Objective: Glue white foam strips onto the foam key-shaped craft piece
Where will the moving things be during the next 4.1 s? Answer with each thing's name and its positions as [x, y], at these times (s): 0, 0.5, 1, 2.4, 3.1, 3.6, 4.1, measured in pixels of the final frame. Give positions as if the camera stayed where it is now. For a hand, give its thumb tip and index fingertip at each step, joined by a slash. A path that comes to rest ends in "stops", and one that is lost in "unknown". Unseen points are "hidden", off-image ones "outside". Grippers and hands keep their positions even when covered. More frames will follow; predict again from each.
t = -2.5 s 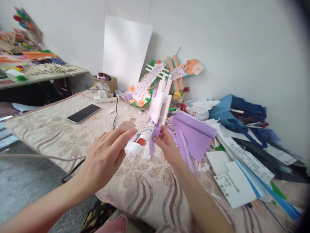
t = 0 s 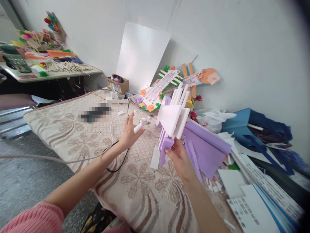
left hand: [143, 129]/[136, 116] [126, 160]/[128, 163] [132, 162]/[133, 162] unknown

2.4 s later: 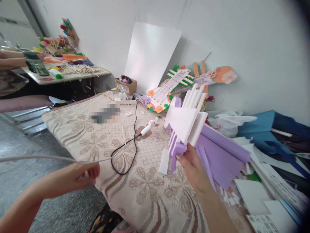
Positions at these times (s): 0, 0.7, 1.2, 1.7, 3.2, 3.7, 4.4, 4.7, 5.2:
white rectangular foam strip: [164, 162] [164, 162] [164, 162] [164, 162] [167, 165] [173, 166] [187, 161] [186, 157] [188, 154]
right hand: [177, 154]/[178, 140] [176, 154]/[177, 139] [176, 154]/[176, 140] [174, 155]/[181, 135] [168, 165]/[163, 157] [172, 170]/[167, 163] [183, 166]/[181, 154] [184, 161]/[182, 149] [186, 158]/[184, 146]

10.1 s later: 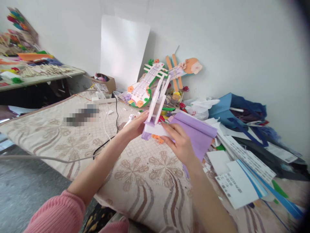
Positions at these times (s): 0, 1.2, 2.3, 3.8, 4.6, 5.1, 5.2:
white rectangular foam strip: [159, 130] [160, 128] [161, 131] [156, 151] [151, 155] stops
right hand: [163, 137]/[160, 124] [163, 136]/[161, 123] [166, 137]/[164, 127] [159, 156]/[156, 148] [157, 143]/[149, 141] [152, 143]/[146, 140] [153, 143]/[148, 141]

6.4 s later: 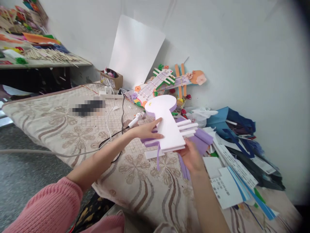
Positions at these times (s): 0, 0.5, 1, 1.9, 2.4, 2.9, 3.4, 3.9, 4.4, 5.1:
white and purple key-shaped foam craft: [166, 124] [169, 117] [165, 113] [169, 118] [165, 120] [162, 120] [161, 120] [161, 121] stops
left hand: [162, 139]/[163, 120] [154, 110]/[157, 106] [151, 131]/[152, 122] [154, 134]/[156, 126] [161, 134]/[158, 120] [138, 124]/[138, 124] [90, 167]/[88, 173] [98, 110]/[91, 98] [94, 105]/[83, 95] [78, 110]/[62, 104]
right hand: [184, 136]/[178, 133] [175, 142]/[174, 141] [173, 141]/[171, 137] [180, 142]/[173, 137] [168, 141]/[166, 141] [164, 142]/[164, 140] [165, 144]/[164, 141] [164, 146]/[166, 141] [166, 147]/[167, 141] [166, 150]/[169, 142]

